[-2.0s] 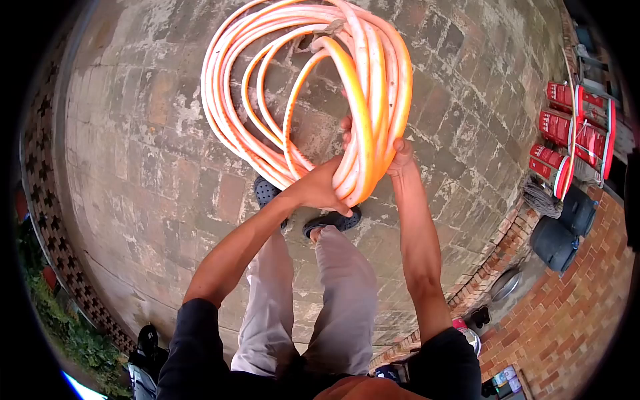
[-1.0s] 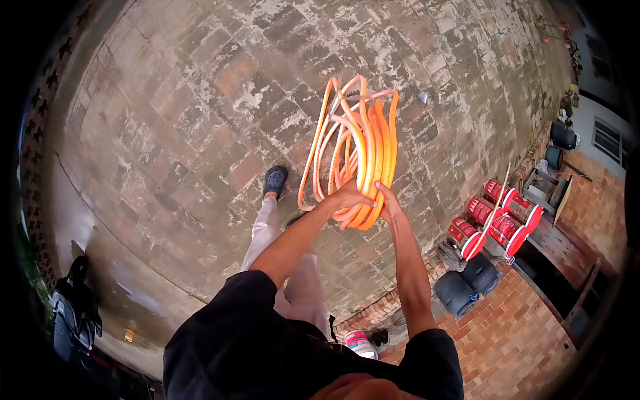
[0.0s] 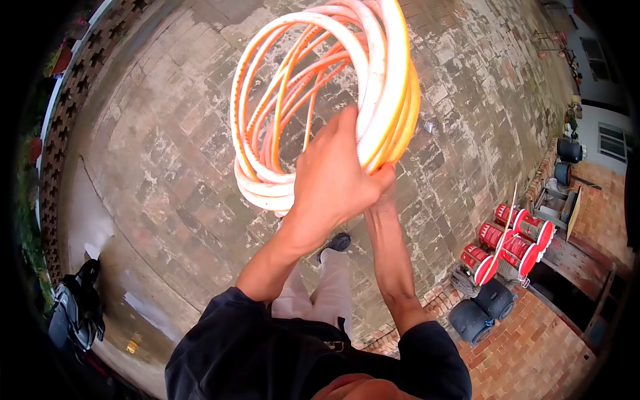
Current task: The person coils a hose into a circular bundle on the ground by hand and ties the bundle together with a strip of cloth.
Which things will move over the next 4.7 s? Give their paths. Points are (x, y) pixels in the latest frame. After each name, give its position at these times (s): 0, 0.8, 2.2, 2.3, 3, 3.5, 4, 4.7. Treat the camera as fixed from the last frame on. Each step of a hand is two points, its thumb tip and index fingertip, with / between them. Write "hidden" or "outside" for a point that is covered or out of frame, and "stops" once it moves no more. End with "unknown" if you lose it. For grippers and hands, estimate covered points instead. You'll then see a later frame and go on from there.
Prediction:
coiled orange and white hose: (325, 100) (303, 128) (316, 127) stops
grey strip of cloth: (386, 157) (386, 157) (365, 124) (366, 128) (363, 131) (365, 131) (366, 131) (357, 132)
left hand: (384, 167)/(359, 118) (332, 232)/(318, 215) (348, 149)/(332, 130) (350, 149)/(334, 130) (349, 147)/(332, 131) (348, 143)/(339, 128) (353, 143)/(353, 140) (317, 131)/(321, 132)
right hand: (378, 157)/(355, 126) (405, 236)/(406, 234) (359, 141)/(360, 138) (360, 145)/(363, 142) (349, 141)/(348, 140) (354, 141)/(352, 142) (351, 136)/(353, 135) (357, 139)/(356, 140)

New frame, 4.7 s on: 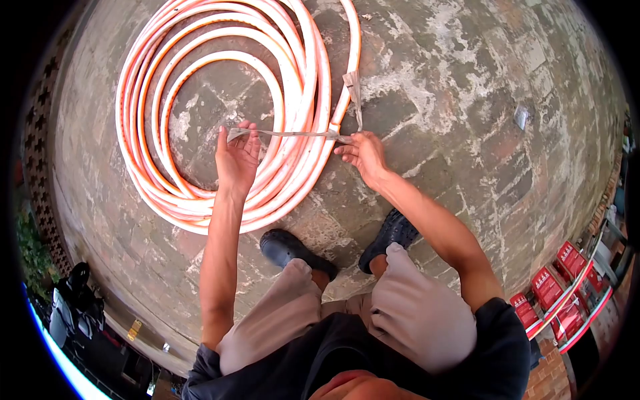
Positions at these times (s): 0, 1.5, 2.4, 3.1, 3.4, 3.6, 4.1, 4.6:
coiled orange and white hose: (226, 112) (216, 124) (217, 126) (221, 125) (220, 124) (219, 126) (213, 134) (218, 133)
grey strip of cloth: (305, 134) (292, 134) (292, 143) (293, 147) (285, 151) (282, 151) (277, 145) (271, 151)
left hand: (223, 126)/(245, 124) (265, 121)/(286, 129) (273, 116)/(294, 123) (276, 116)/(290, 119) (249, 127)/(257, 129) (248, 120)/(256, 126) (258, 115)/(267, 122) (259, 126)/(278, 135)
right hand: (355, 134)/(354, 135) (315, 116)/(308, 118) (291, 115)/(281, 129) (285, 124)/(282, 139) (340, 126)/(330, 131) (313, 139)/(297, 119) (288, 134)/(276, 122) (292, 136)/(287, 129)

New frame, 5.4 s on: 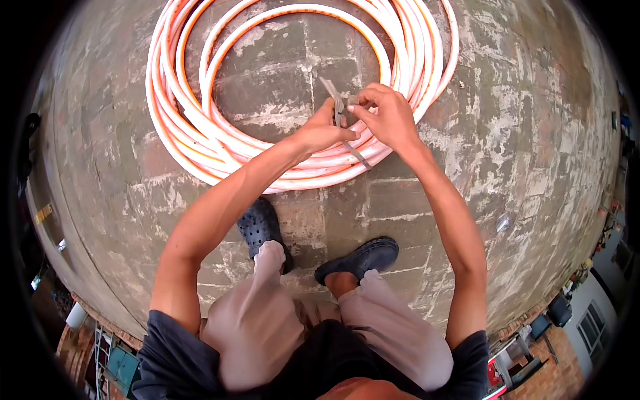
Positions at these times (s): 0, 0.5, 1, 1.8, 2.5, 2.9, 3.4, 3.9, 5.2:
coiled orange and white hose: (296, 78) (296, 78) (296, 78) (296, 78) (301, 81) (313, 77) (308, 79) (309, 78) (303, 85)
grey strip of cloth: (342, 130) (347, 138) (346, 131) (361, 133) (349, 125) (374, 133) (361, 139) (387, 135) (373, 134)
left hand: (354, 122)/(351, 112) (345, 104)/(350, 124) (347, 107)/(344, 121) (348, 126)/(341, 123) (326, 100)/(323, 102) (393, 101)/(367, 109) (368, 123)/(347, 127) (406, 109)/(395, 113) (370, 135)/(369, 140)
right hand: (355, 111)/(364, 108) (365, 114)/(363, 111) (348, 130)/(350, 129) (354, 111)/(353, 116) (372, 151)/(373, 153) (379, 145)/(383, 150) (371, 164)/(373, 167) (366, 153)/(364, 154) (380, 147)/(378, 150)

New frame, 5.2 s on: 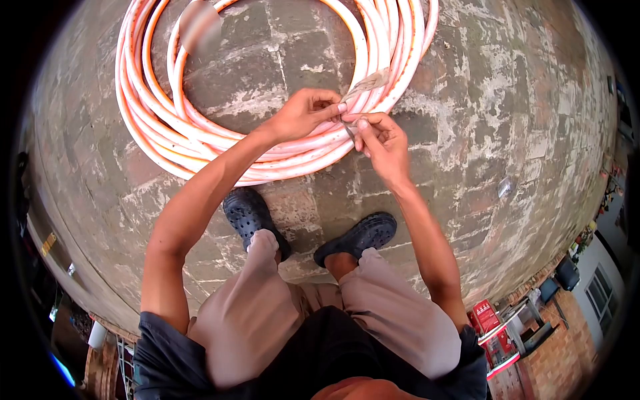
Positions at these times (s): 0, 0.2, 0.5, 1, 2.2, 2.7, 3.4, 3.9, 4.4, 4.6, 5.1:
grey strip of cloth: (350, 108) (351, 100) (346, 112) (354, 112) (337, 117) (339, 120) (339, 122) (328, 115) (328, 117) (337, 122) (340, 126)
left hand: (346, 110)/(347, 115) (344, 94)/(347, 111) (336, 88)/(339, 104) (346, 127)/(349, 120) (343, 109)/(343, 117) (336, 115)/(338, 117) (333, 115)/(338, 113) (330, 117)/(331, 118) (330, 118)/(330, 115) (330, 122)/(330, 117) (327, 126)/(330, 121)
right hand: (360, 121)/(358, 125) (356, 113)/(352, 123) (361, 119)/(360, 128) (349, 105)/(346, 109) (351, 127)/(351, 125) (345, 124)/(348, 119) (341, 121)/(345, 115) (339, 121)/(344, 114) (341, 118)/(340, 111) stops

